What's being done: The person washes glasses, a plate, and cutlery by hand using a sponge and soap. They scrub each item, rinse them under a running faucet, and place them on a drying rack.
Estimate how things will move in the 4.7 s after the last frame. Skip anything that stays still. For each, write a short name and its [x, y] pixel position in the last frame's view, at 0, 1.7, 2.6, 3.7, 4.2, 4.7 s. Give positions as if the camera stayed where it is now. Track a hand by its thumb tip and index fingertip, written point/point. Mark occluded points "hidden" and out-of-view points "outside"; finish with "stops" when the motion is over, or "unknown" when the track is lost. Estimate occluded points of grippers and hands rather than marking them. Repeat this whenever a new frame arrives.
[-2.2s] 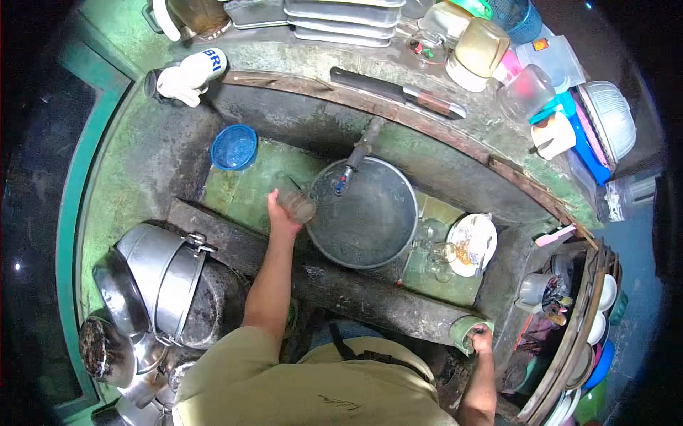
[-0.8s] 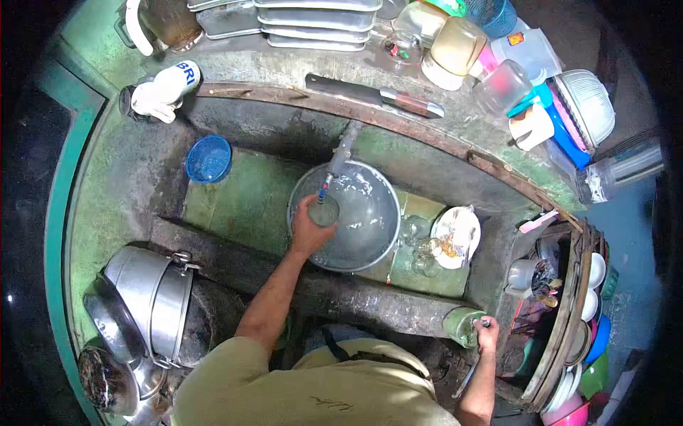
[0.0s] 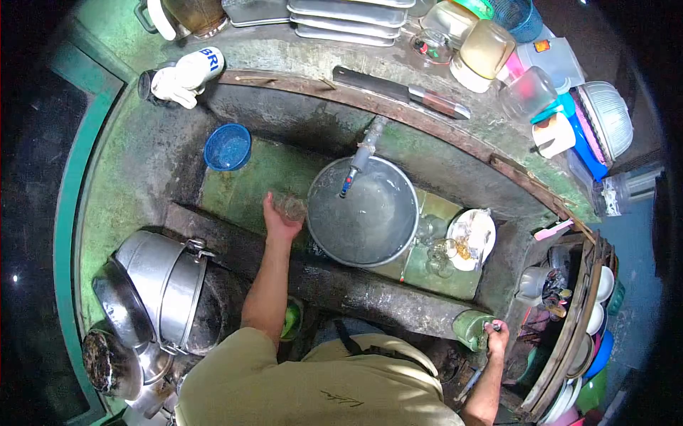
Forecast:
clear glass mug: [289, 207] [460, 320] [484, 315] [469, 291] [449, 270] [426, 278]
green scouring sponge: [483, 331] [515, 310] [490, 327] hidden hidden [456, 250]
left hand: [270, 193]/[287, 191] [468, 312]/[468, 303] [478, 281]/[484, 287] [469, 288]/[466, 266] [449, 284]/[449, 260] [425, 277]/[423, 253]
right hand: [487, 325]/[493, 322] [509, 315]/[516, 309] [476, 340]/[488, 320] [475, 303]/[468, 295] [458, 278]/[446, 278] [470, 245]/[466, 248]

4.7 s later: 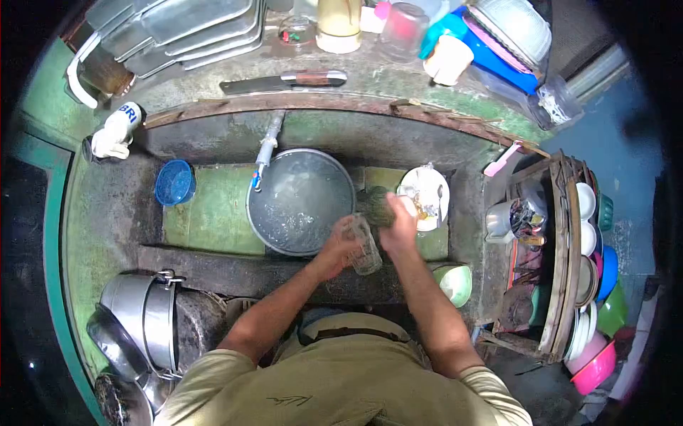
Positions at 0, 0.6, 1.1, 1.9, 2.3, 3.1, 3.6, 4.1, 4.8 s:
clear glass mug: [362, 245] [322, 226] [306, 218] hidden hidden hidden hidden hidden hidden
clear glass mug: [399, 232] [399, 232] [399, 232] [401, 233] [389, 221] [424, 251] [395, 252] [385, 245] [347, 220]
green scouring sponge: [377, 207] [347, 220] [360, 242] [388, 251] [405, 256] [426, 260] [393, 255] [383, 254] [345, 235]
left hand: [357, 243]/[355, 221] [320, 213]/[322, 208] [301, 207]/[303, 206] [328, 227]/[318, 212] [391, 236]/[389, 204] [404, 238]/[409, 238] [382, 234]/[385, 233] [365, 226]/[366, 229] [333, 217]/[345, 217]
right hand: [390, 197]/[388, 202] [341, 218]/[352, 211] [358, 238]/[362, 230] [414, 238]/[414, 243] [415, 235]/[402, 240] [423, 282]/[424, 259] [403, 274]/[395, 257] [382, 274]/[371, 250] [344, 236]/[348, 221]

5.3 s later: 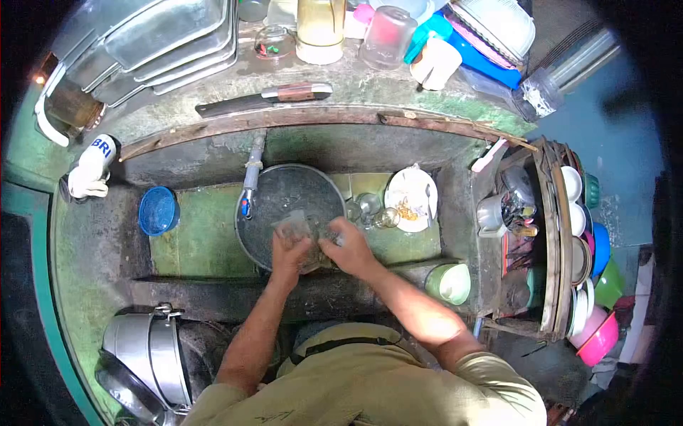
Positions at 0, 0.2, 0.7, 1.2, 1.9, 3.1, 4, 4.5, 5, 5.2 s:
clear glass mug: [386, 218] [386, 218] [386, 218] [392, 226] [332, 215] [299, 243] [258, 227] [239, 231] [241, 237] [255, 227]
green scouring sponge: [324, 241] [338, 219] [366, 244] hidden hidden [325, 265] [392, 285] [388, 280] stops
left hand: [309, 242]/[293, 221] [300, 244]/[301, 231] [309, 240]/[285, 228] [286, 255]/[280, 244] [302, 242]/[298, 240] [317, 252]/[296, 229] [270, 236]/[247, 215] [251, 232]/[236, 223] [229, 233]/[239, 227] [270, 234]/[243, 218]
right hand: [325, 236]/[333, 224] [336, 218]/[336, 210] [372, 227]/[365, 229] [390, 238]/[391, 240] [332, 227]/[334, 232] [321, 254]/[321, 249] [390, 263]/[389, 266] [385, 260]/[383, 261] stops

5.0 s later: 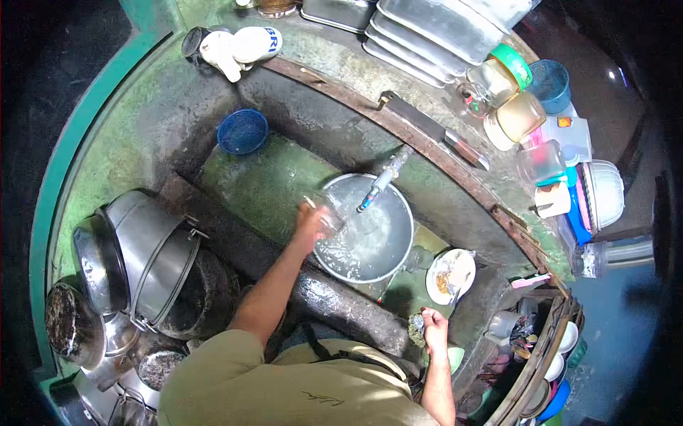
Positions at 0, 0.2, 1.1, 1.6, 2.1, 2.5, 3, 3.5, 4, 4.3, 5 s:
clear glass mug: [324, 216] [351, 220] [350, 212] [352, 216] [351, 219] [296, 218] [413, 309] [454, 348] [482, 346] [489, 334] [469, 335]
green scouring sponge: [417, 329] [419, 329] [423, 333] [423, 334] [423, 334] [431, 332] [450, 304] [456, 351] [483, 354] [491, 341] [472, 340]
left hand: [317, 205]/[324, 206] [358, 234]/[345, 204] [361, 227]/[345, 197] [360, 230]/[349, 199] [356, 235]/[346, 206] [282, 205]/[296, 207] [408, 326]/[424, 291] [466, 342]/[468, 334] [486, 320]/[484, 321] [487, 315]/[486, 310] [471, 312]/[461, 318]
right hand: [426, 311]/[422, 311] [428, 312]/[424, 311] [431, 317]/[427, 316] [434, 317]/[430, 315] [433, 318]/[428, 318] [450, 317]/[437, 317] [449, 306]/[463, 293] [454, 361]/[461, 341] [470, 364]/[480, 352] [483, 342]/[492, 337] [463, 350]/[472, 338]

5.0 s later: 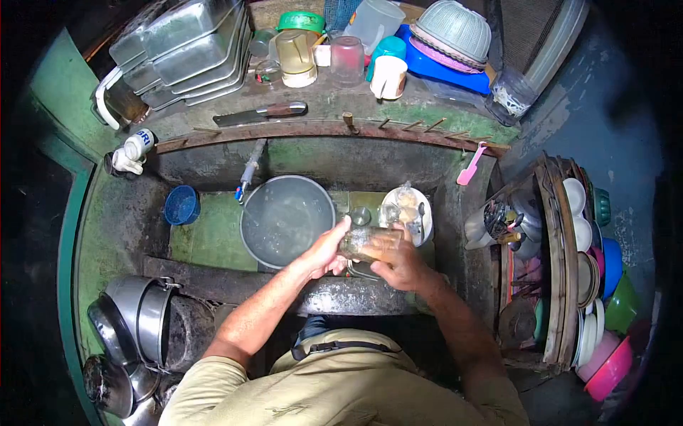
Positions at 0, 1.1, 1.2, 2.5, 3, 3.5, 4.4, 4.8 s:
clear glass mug: [371, 245] [319, 233] [306, 235] [268, 236] hidden hidden hidden hidden
clear drinking glass: [361, 216] [361, 216] [361, 216] [340, 216] [320, 223] [354, 218] [377, 235] [372, 229]
green scouring sponge: [374, 247] [345, 237] [332, 237] [353, 239] [331, 253] [360, 260] [385, 241] [379, 234]
left hand: [349, 221]/[360, 235] [322, 239]/[318, 227] [316, 240]/[308, 227] [281, 244]/[268, 229] [274, 245]/[265, 232] [354, 228]/[346, 201] [366, 231]/[370, 218] [369, 235]/[362, 207]
right hand: [372, 263]/[369, 244] [336, 235]/[343, 231] [322, 240]/[332, 232] [351, 222]/[356, 227] [321, 223]/[332, 226] [373, 239]/[358, 244] [380, 248]/[379, 233] [373, 242]/[371, 228]

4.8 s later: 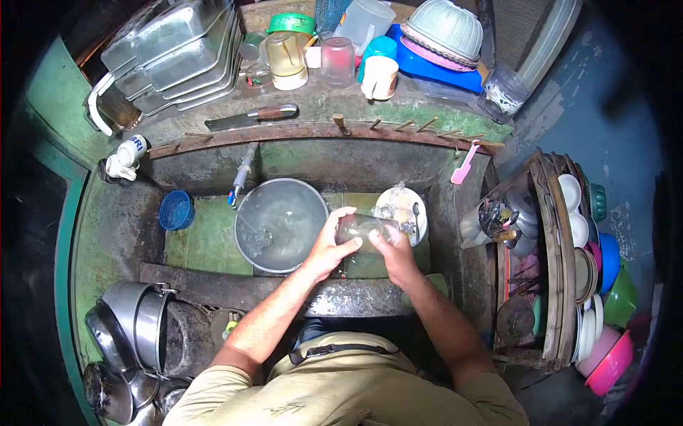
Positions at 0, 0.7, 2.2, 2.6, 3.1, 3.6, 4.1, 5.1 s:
clear drinking glass: [365, 231] [338, 242] [313, 224] [285, 230] [336, 241] [296, 227] hidden hidden
clear drinking glass: hidden hidden hidden [334, 220] [334, 220] [334, 220] [339, 225] [317, 230]
green scouring sponge: [372, 236] hidden [326, 231] [363, 279] [371, 284] [361, 259] [373, 266] [404, 285]
left hand: [362, 237]/[354, 210] [336, 232]/[334, 219] [319, 233]/[315, 221] [290, 243]/[280, 221] [346, 226]/[344, 218] [297, 230]/[287, 215] [289, 233]/[281, 218] [297, 229]/[309, 228]
right hand: [366, 244]/[364, 230] [343, 252]/[337, 230] [329, 212]/[330, 210] [358, 266]/[360, 266] [373, 267]/[375, 268] [356, 257]/[360, 252] [340, 238]/[343, 241] [403, 277]/[401, 272]

